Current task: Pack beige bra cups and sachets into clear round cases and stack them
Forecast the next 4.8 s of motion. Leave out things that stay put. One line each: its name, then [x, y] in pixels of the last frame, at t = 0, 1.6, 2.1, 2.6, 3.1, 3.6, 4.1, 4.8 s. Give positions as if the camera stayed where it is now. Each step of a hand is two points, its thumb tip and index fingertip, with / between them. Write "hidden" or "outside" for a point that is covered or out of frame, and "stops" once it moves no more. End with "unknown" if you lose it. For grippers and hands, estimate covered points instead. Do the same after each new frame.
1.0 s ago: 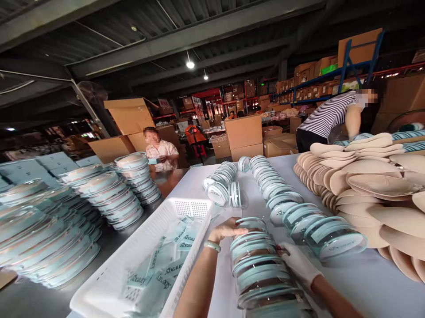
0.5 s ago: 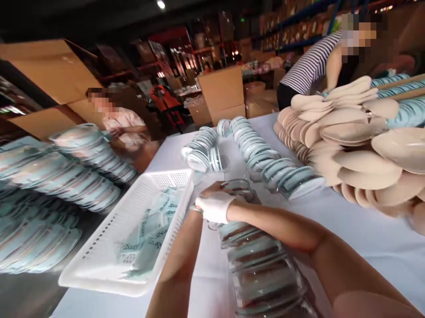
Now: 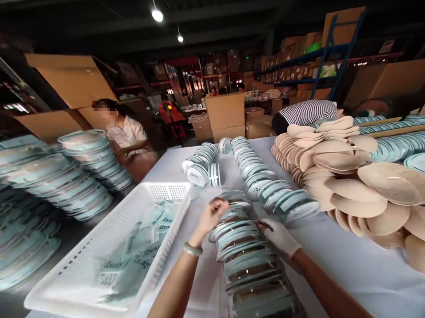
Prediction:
stack of clear round cases with teal inserts: [247, 261] [251, 270] [254, 274] [255, 284] [263, 288] [270, 296] [275, 286] [273, 292]
left hand: [223, 197]/[222, 202] [239, 228]/[239, 211] [239, 228]/[240, 213] [241, 232]/[241, 214] [241, 249]/[242, 240] [252, 259]/[234, 266] [263, 249]/[261, 250] [267, 287]/[272, 273]
right hand: [253, 221]/[247, 220] [259, 236]/[261, 235] unknown

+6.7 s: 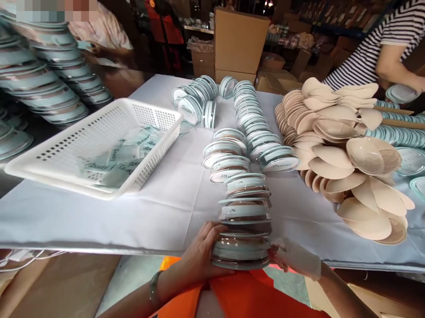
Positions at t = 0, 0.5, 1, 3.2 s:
stack of clear round cases with teal inserts: [244, 210] [244, 200] [236, 193] outside
left hand: [233, 266]/[229, 231] [238, 245]/[244, 221] [233, 235]/[243, 203] unknown
right hand: [272, 259]/[280, 264] [236, 259]/[244, 255] [243, 180]/[245, 166] outside

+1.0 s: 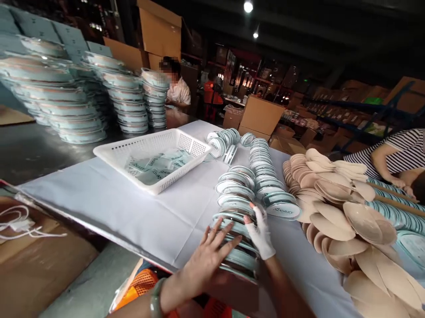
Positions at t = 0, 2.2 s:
stack of clear round cases with teal inserts: [236, 225] [117, 73]
right hand: [245, 213]/[249, 201] [138, 59]/[150, 59]

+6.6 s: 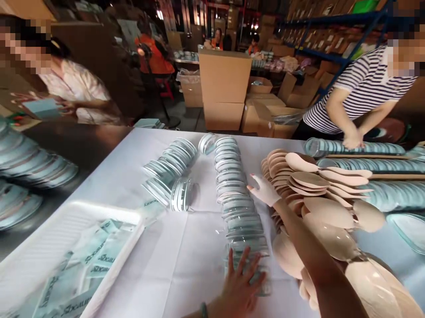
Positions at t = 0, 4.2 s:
long row of clear round cases with teal inserts: [236, 208] outside
left hand: [257, 294]/[266, 270] outside
right hand: [247, 179]/[250, 174] outside

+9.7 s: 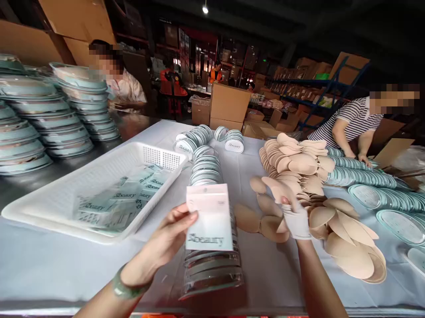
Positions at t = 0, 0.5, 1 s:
long row of clear round cases with teal inserts: [209, 221] [209, 221] [208, 206]
teal and white Beauty sachet: [209, 218] [230, 193] hidden
pair of beige bra cups: hidden [222, 221] [227, 199]
left hand: [203, 212]/[206, 207] [222, 200]/[222, 184] [211, 205]/[209, 196]

